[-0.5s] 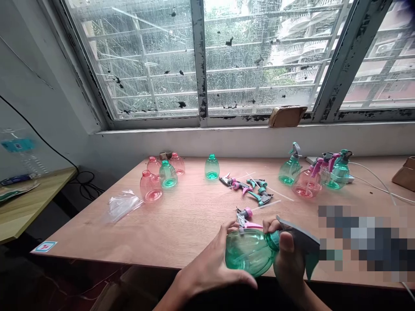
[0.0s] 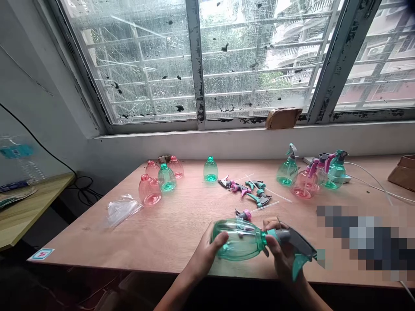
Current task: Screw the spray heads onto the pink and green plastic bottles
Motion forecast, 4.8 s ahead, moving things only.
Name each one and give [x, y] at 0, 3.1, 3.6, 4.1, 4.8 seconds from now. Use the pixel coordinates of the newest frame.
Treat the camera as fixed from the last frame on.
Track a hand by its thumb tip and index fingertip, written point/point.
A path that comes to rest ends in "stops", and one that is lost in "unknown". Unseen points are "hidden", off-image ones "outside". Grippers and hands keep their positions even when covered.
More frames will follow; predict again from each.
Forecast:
green plastic bottle: [238, 239] [251, 243] [244, 236] [245, 234] [248, 251]
gray and teal spray head: [297, 244] [296, 235] [297, 233] [300, 236] [300, 237]
left hand: [228, 233]/[232, 225] [264, 276]/[232, 208] [236, 241]/[224, 214] [224, 226]/[219, 211] [228, 231]/[230, 217]
right hand: [264, 235]/[266, 233] [271, 226]/[268, 237] [270, 224]/[275, 239] [271, 224]/[268, 226] [270, 225]/[276, 238]

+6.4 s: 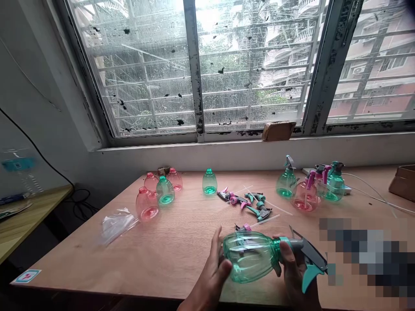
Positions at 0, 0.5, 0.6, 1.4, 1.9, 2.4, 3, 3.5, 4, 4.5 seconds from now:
left hand: [235, 268]/[227, 227] [241, 279]/[228, 226] [231, 260]/[233, 228] [241, 266]/[244, 240] [232, 256]/[241, 235] [242, 275]/[231, 227] [238, 269]/[228, 227] [235, 269]/[229, 226] [253, 308]/[229, 229] outside/[240, 238]

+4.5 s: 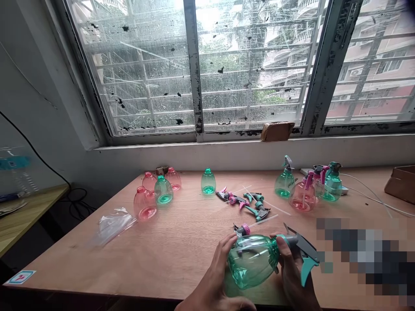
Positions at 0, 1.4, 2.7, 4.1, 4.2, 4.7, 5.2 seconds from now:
green plastic bottle: [252, 261] [255, 254] [251, 256] [247, 253] [248, 255] [246, 253] [247, 257]
left hand: outside/[238, 238] [238, 280]/[231, 233] [250, 298]/[229, 235] [238, 275]/[224, 226] [245, 287]/[217, 225] [245, 278]/[225, 227] [230, 252]/[232, 234]
right hand: [277, 237]/[273, 238] [276, 235]/[277, 240] [274, 236]/[273, 237] [270, 242]/[271, 242] [273, 240]/[270, 239] [269, 239]/[270, 244] [275, 238]/[272, 242]

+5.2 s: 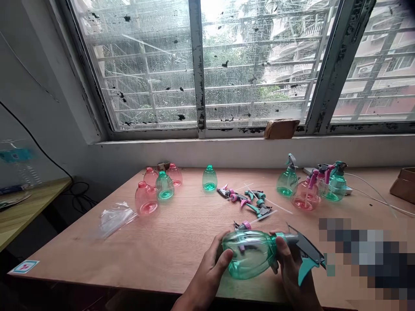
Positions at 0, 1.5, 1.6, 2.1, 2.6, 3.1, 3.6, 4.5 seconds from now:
left hand: [231, 248]/[233, 231] [242, 272]/[228, 231] [246, 281]/[234, 244] [236, 257]/[230, 228] [225, 239]/[235, 233] [232, 254]/[235, 231] [221, 238]/[236, 243] [247, 284]/[224, 224]
right hand: [277, 236]/[274, 240] [274, 234]/[276, 248] [277, 234]/[276, 246] [274, 236]/[279, 253] [279, 239]/[280, 246] [284, 236]/[282, 243] [272, 252]/[274, 246] [276, 239]/[277, 243]

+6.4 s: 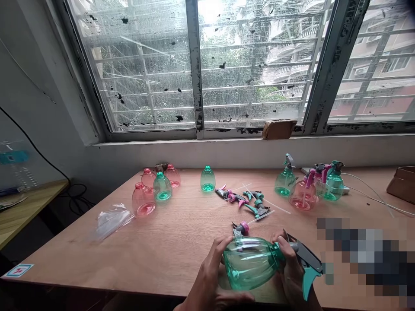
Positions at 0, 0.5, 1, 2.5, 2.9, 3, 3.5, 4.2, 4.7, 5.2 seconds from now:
green plastic bottle: [252, 263] [252, 266] [293, 188] [269, 186] stops
gray and teal spray head: [306, 258] [306, 257] [341, 169] [275, 168] stops
green plastic bottle: [207, 180] [207, 180] [207, 180] [208, 179] [205, 181] [205, 191] [203, 239] [203, 244] [210, 253] [227, 247]
gray and teal spray head: [261, 212] [261, 212] [261, 212] [259, 207] [262, 204] [266, 205] [319, 236] [306, 242] [261, 250] [274, 235]
left hand: [255, 308]/[234, 238] outside/[237, 239] [250, 301]/[248, 247] [209, 177]/[206, 174] [205, 185]/[201, 177] [204, 200]/[197, 184] [186, 230]/[193, 224] [184, 229]/[195, 226] [189, 236]/[200, 229] [210, 230]/[219, 226]
right hand: [279, 235]/[276, 244] [274, 244]/[275, 245] [306, 171]/[315, 180] [266, 210]/[248, 206] [264, 209]/[253, 200] [262, 203]/[254, 197] [297, 210]/[292, 203] [284, 212]/[278, 208] [264, 219]/[248, 215] [260, 247]/[249, 226]

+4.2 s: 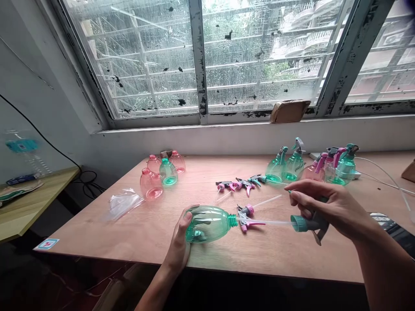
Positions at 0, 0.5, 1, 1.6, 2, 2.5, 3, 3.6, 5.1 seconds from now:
green plastic bottle: [209, 224] [215, 232] [233, 227] [236, 229] [246, 233] [244, 232] [247, 233] [247, 230] [251, 237]
gray and teal spray head: [316, 223] [268, 230] [281, 217] [278, 215] [292, 213] [297, 219] [299, 221] [299, 221] [304, 222]
left hand: [190, 210]/[200, 208] [196, 217]/[205, 211] [216, 212]/[224, 209] [227, 226]/[222, 211] [234, 232]/[234, 214] [233, 235]/[230, 212] [243, 252]/[229, 211] [233, 235]/[230, 212] [232, 237]/[238, 216]
right hand: [292, 195]/[285, 191] [270, 201]/[254, 198] [265, 227]/[254, 208] [268, 219]/[261, 222] [274, 223]/[269, 216] [274, 227]/[272, 222] [278, 224]/[275, 217] [276, 224]/[275, 221] [281, 223]/[275, 223]

